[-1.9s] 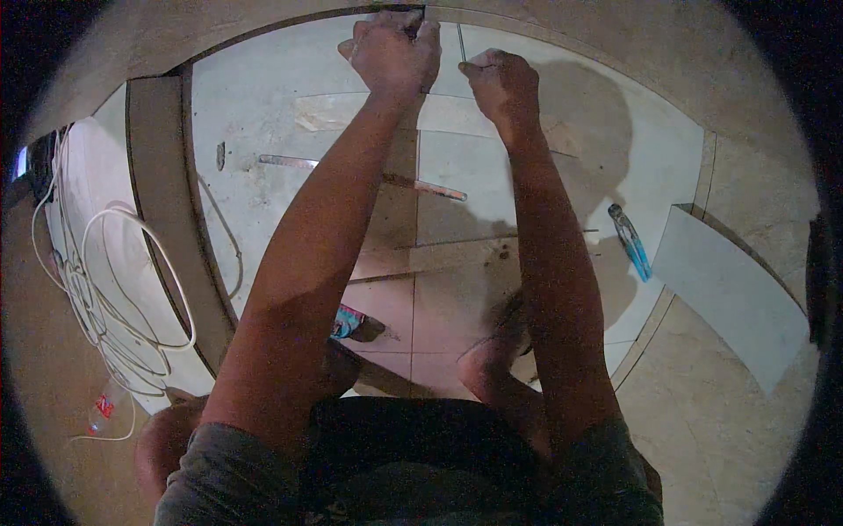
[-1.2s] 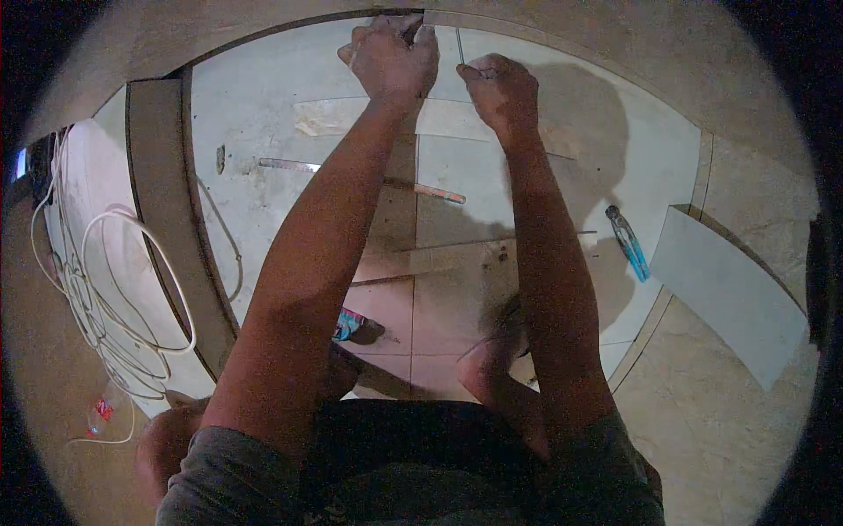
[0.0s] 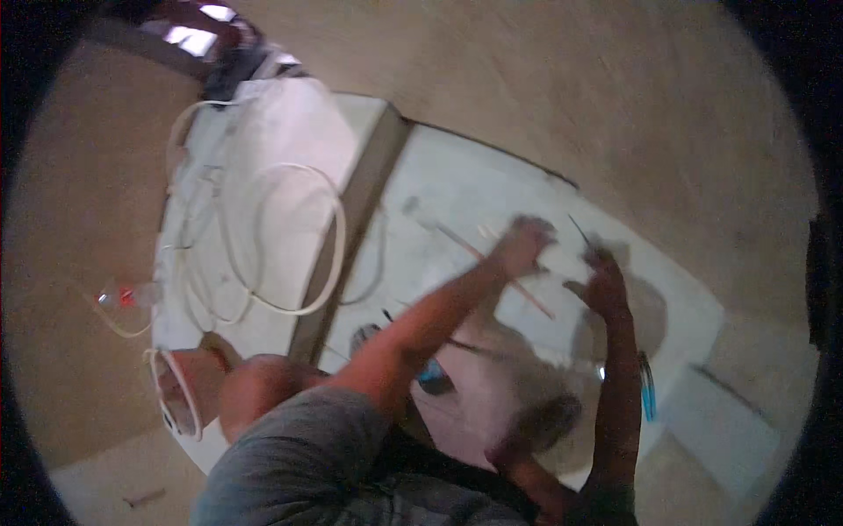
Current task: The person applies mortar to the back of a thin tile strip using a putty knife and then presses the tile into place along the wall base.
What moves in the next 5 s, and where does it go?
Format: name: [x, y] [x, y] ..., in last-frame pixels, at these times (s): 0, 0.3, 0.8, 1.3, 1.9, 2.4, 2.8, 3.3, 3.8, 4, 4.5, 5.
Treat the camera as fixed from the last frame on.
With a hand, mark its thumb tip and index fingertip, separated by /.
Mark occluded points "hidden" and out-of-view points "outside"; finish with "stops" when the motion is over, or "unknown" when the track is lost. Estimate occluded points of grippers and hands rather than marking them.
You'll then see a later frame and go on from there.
thin white tile strip with ribbed back: [553, 260] [579, 273] [587, 294] [426, 299] [179, 405] [149, 345] [139, 356] [127, 333] [124, 497] outside hidden outside
left hand: [548, 276]/[557, 242] [569, 284]/[575, 256] [568, 258]/[566, 240] [213, 384]/[259, 320] [165, 398]/[178, 371] [109, 337]/[135, 294] [103, 350]/[119, 315] [95, 318]/[112, 282] [101, 499]/[100, 462] outside unknown
right hand: [573, 282]/[591, 256] [595, 302]/[609, 269] [614, 327]/[608, 314] [475, 406]/[455, 390] [312, 398]/[326, 375] [627, 518]/[621, 506] [633, 471]/[639, 462] [516, 514]/[531, 510] [538, 260]/[552, 241] [286, 288]/[274, 266] [329, 314]/[316, 302] [277, 336]/[277, 328]

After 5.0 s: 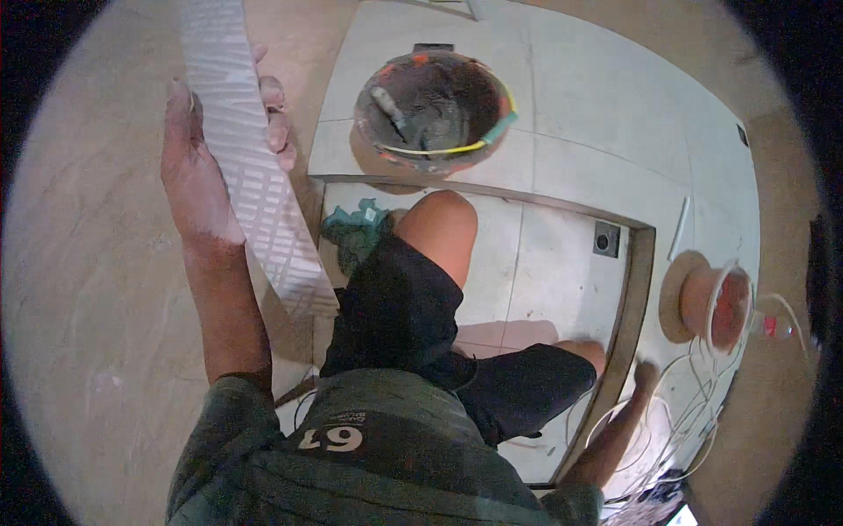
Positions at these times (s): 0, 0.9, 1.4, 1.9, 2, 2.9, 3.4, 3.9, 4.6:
thin white tile strip with ribbed back: [244, 151] [216, 127] [287, 101] [385, 96] [391, 100] [404, 127] [419, 179] [391, 151] [428, 149]
mortar bucket with yellow handle: [435, 113] [482, 106] [482, 65] [482, 65] [482, 65] [482, 65] [492, 106] [495, 112] [499, 113]
putty knife: [394, 113] [394, 113] [394, 113] [437, 71] [449, 71] [533, 101] [542, 69] [557, 72] [529, 138]
left hand: [160, 82]/[248, 48] [186, 111]/[220, 96] [262, 83]/[301, 85] [380, 61]/[394, 75] [390, 67]/[402, 83] [410, 92]/[420, 118] [416, 157]/[432, 171] [405, 130]/[402, 135] [442, 134]/[442, 133]
right hand: [617, 345]/[619, 344] [549, 98]/[551, 82] [486, 100]/[489, 91] [442, 109]/[443, 91] [456, 110]/[455, 92] [548, 140]/[559, 155] [567, 114]/[561, 119] [592, 118]/[596, 117] [552, 171]/[555, 172]

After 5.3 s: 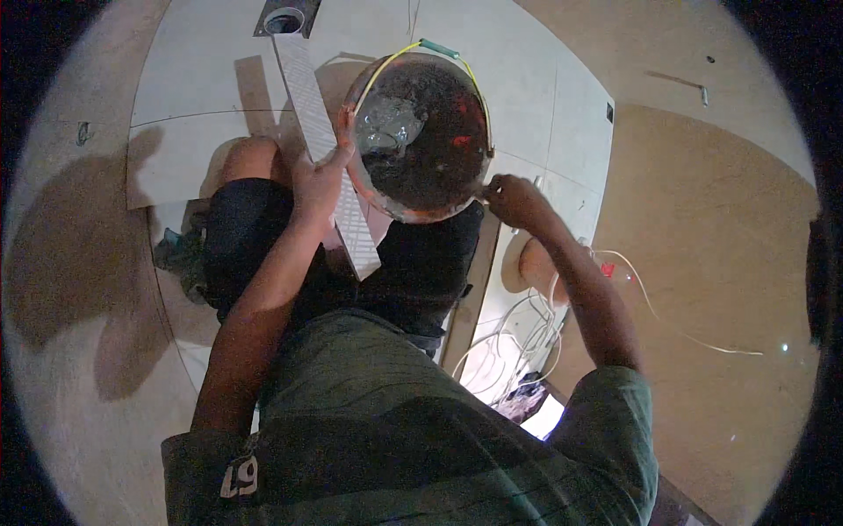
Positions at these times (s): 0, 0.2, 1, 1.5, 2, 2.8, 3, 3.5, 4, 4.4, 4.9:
thin white tile strip with ribbed back: [325, 155] [331, 157] [329, 160] [329, 160] [326, 161] [331, 159] [331, 159] [330, 154] [322, 145] [332, 128] [329, 132]
putty knife: [476, 192] [457, 205] [410, 201] [428, 177] [455, 173] [456, 146] [469, 123] [484, 126] [424, 161] [408, 131] [389, 147]
right hand: [487, 196]/[493, 194] [464, 212]/[468, 209] [422, 196]/[427, 192] [446, 178]/[450, 176] [458, 171]/[466, 169] [471, 157]/[480, 155] [483, 132]/[490, 127] [471, 129]/[493, 138] [426, 142]/[423, 139] [394, 128]/[394, 126] [401, 158]/[400, 155]

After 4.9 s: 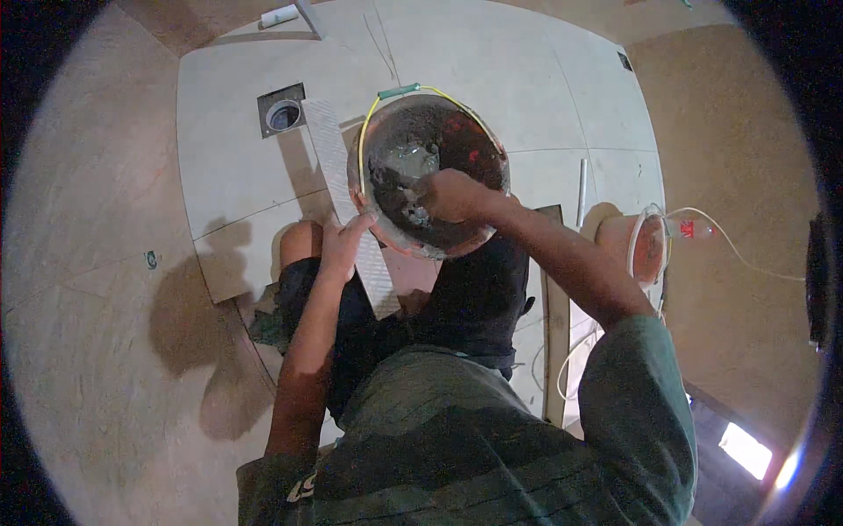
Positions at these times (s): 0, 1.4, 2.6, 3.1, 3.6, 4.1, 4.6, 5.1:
thin white tile strip with ribbed back: [346, 206] [342, 217] [345, 219] [368, 212] [354, 217] [349, 214] stops
mortar bucket with yellow handle: [429, 174] [426, 170] [423, 173] [449, 171] [434, 173] stops
putty knife: [411, 195] [406, 203] [417, 132] [411, 131] [403, 139] [395, 146] [429, 202] [437, 190]
left hand: [370, 214]/[364, 197] [366, 218]/[357, 208] [367, 215]/[361, 206] [390, 211]/[386, 202] [374, 216]/[364, 207] stops
right hand: [426, 200]/[426, 196] [415, 223]/[425, 215] [428, 143]/[444, 138] [422, 132]/[433, 120] [374, 158]/[379, 144] [411, 150]/[419, 142] [445, 209]/[446, 201] [458, 199]/[461, 193]

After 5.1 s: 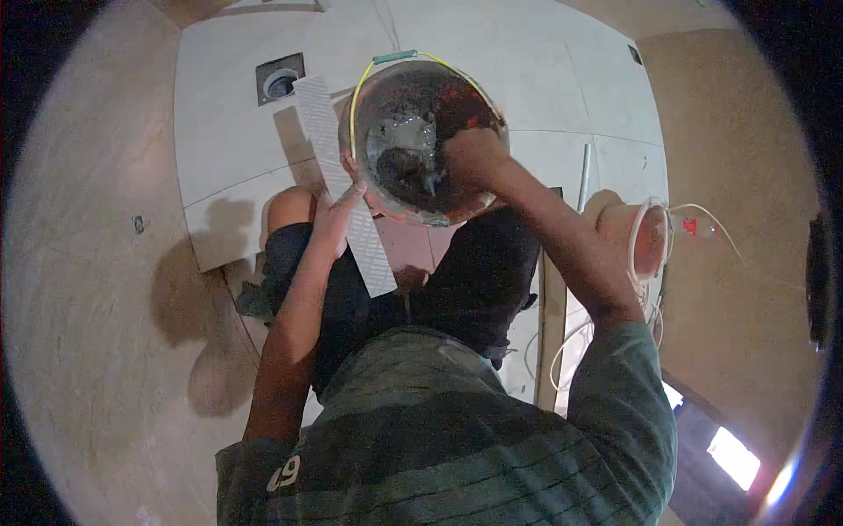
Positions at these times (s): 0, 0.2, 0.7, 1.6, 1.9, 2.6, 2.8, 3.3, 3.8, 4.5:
thin white tile strip with ribbed back: [340, 187] [343, 202] [346, 212] [359, 207] [350, 209] [309, 187] [389, 205] [493, 278] [482, 272] [490, 276]
putty knife: [435, 162] [425, 176] [442, 163] [438, 179] [422, 173] [495, 103] [529, 29] [519, 18] [501, 51] [536, 41]
left hand: [362, 182]/[358, 172] [368, 202]/[367, 197] [375, 213]/[372, 208] [381, 209]/[379, 199] [376, 212]/[373, 201] [272, 172]/[314, 163] [353, 175]/[409, 177] [487, 248]/[527, 272] [480, 252]/[507, 265] [483, 263]/[513, 263]
right hand: [457, 171]/[460, 166] [451, 182]/[455, 176] [460, 160]/[469, 161] [453, 188]/[450, 188] [442, 189]/[426, 182] [506, 141]/[490, 114] [512, 77]/[522, 33] [516, 50]/[532, 21] [507, 82]/[515, 52] [527, 84]/[532, 50]

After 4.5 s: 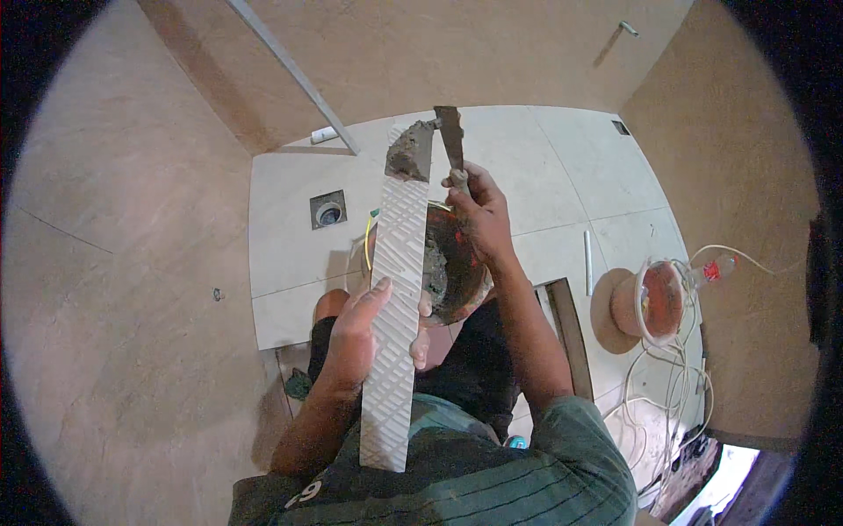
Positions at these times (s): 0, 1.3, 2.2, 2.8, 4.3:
thin white tile strip with ribbed back: [398, 292] [388, 298] [324, 302] [332, 310] [320, 308]
putty knife: [456, 160] [433, 204] [446, 261] [449, 288] [458, 263]
left hand: [384, 279]/[418, 289] [375, 280]/[406, 285] [304, 305]/[310, 290] [303, 311]/[308, 298] [292, 290]/[332, 297]
right hand: [456, 192]/[457, 167] [443, 212]/[433, 224] [458, 260]/[462, 260] [459, 287]/[460, 283] [474, 259]/[474, 256]

